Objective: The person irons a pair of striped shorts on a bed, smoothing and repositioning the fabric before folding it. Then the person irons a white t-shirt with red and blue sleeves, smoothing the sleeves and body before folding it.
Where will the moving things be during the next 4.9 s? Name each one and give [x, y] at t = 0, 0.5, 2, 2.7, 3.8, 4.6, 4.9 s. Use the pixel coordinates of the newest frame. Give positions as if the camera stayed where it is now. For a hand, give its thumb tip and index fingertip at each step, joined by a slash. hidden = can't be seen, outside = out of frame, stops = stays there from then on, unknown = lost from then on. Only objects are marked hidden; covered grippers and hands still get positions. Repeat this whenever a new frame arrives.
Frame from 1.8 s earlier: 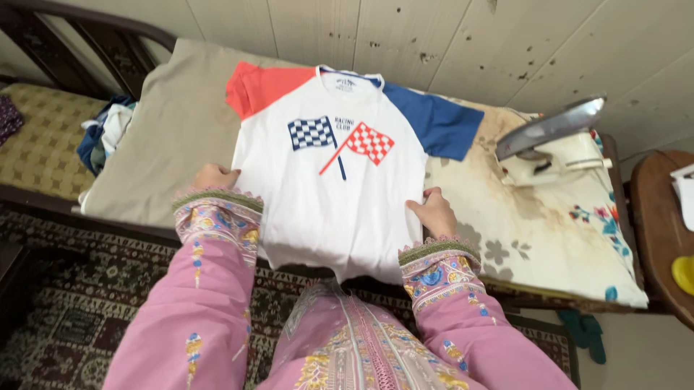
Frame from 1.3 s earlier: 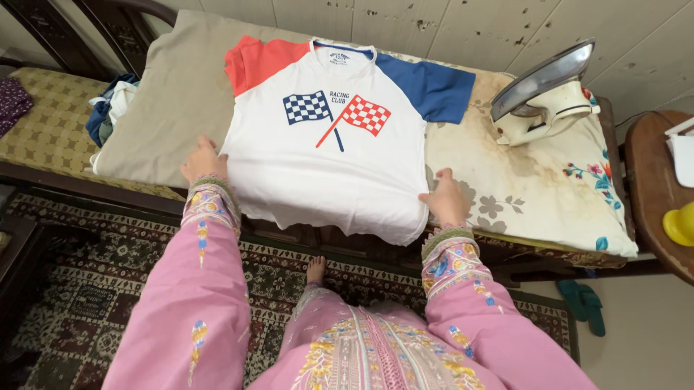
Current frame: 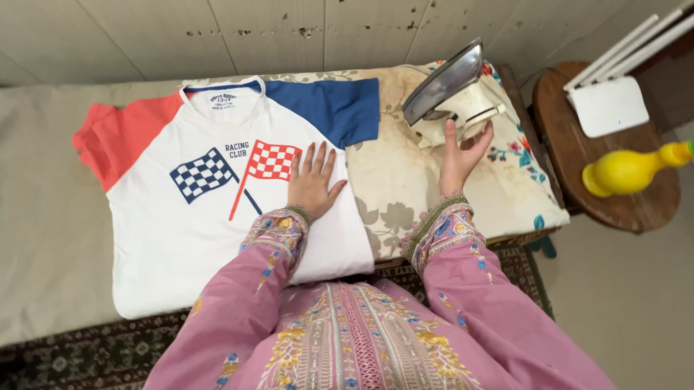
white t-shirt with red and blue sleeves: [239, 195] [238, 186] [229, 187] [243, 192] [197, 206] [229, 193] [231, 187]
cream clothes iron: [450, 97] [381, 149] [266, 108] [217, 151] [146, 229] [124, 239] [130, 228]
left hand: [344, 181]/[332, 149] [277, 153]/[283, 143] [233, 127]/[232, 120] [164, 119]/[144, 99] [94, 191]/[82, 220] [107, 189]/[78, 180] [117, 220]/[123, 231]
right hand: [447, 122]/[488, 115] [374, 137]/[388, 120] [267, 90]/[293, 81] [231, 154]/[237, 122] [182, 236]/[185, 203] [147, 230]/[157, 197] [156, 213]/[165, 180]

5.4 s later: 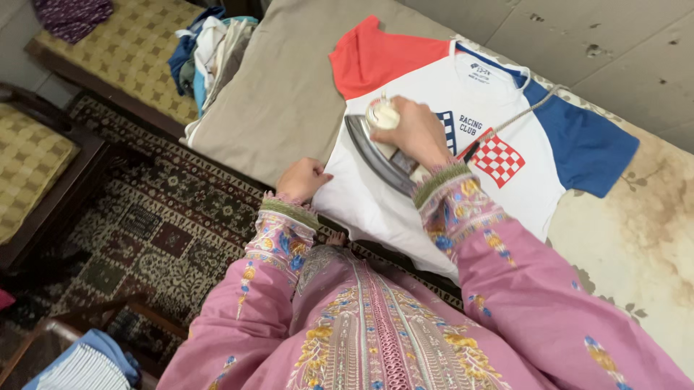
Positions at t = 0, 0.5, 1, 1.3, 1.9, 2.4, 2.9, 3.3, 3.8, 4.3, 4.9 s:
white t-shirt with red and blue sleeves: [445, 157] [446, 159] [436, 157] [431, 153] [444, 153] [439, 142] [439, 143] [437, 139] [438, 137] [436, 131] [437, 145]
cream clothes iron: [393, 149] [378, 170] [416, 164] [454, 204] [385, 168] [353, 146] [352, 138] [349, 139] [361, 172] [441, 201] [484, 224]
left hand: [331, 179]/[320, 181] [315, 178]/[309, 180] [303, 165]/[298, 173] [302, 159]/[295, 168] [312, 167]/[307, 169] [322, 86]/[318, 85] [353, 68]/[345, 70] [349, 68]/[340, 71] [341, 65]/[335, 65] [332, 103]/[322, 104] [320, 105]/[311, 107]
right hand: [374, 140]/[390, 117] [359, 164]/[357, 134] [397, 154]/[411, 132] [441, 194]/[455, 173] [372, 129]/[402, 95] [355, 94]/[376, 77] [359, 82]/[379, 69] [355, 85]/[374, 72] [344, 138]/[345, 110] [428, 168]/[478, 145] [478, 203]/[492, 192]

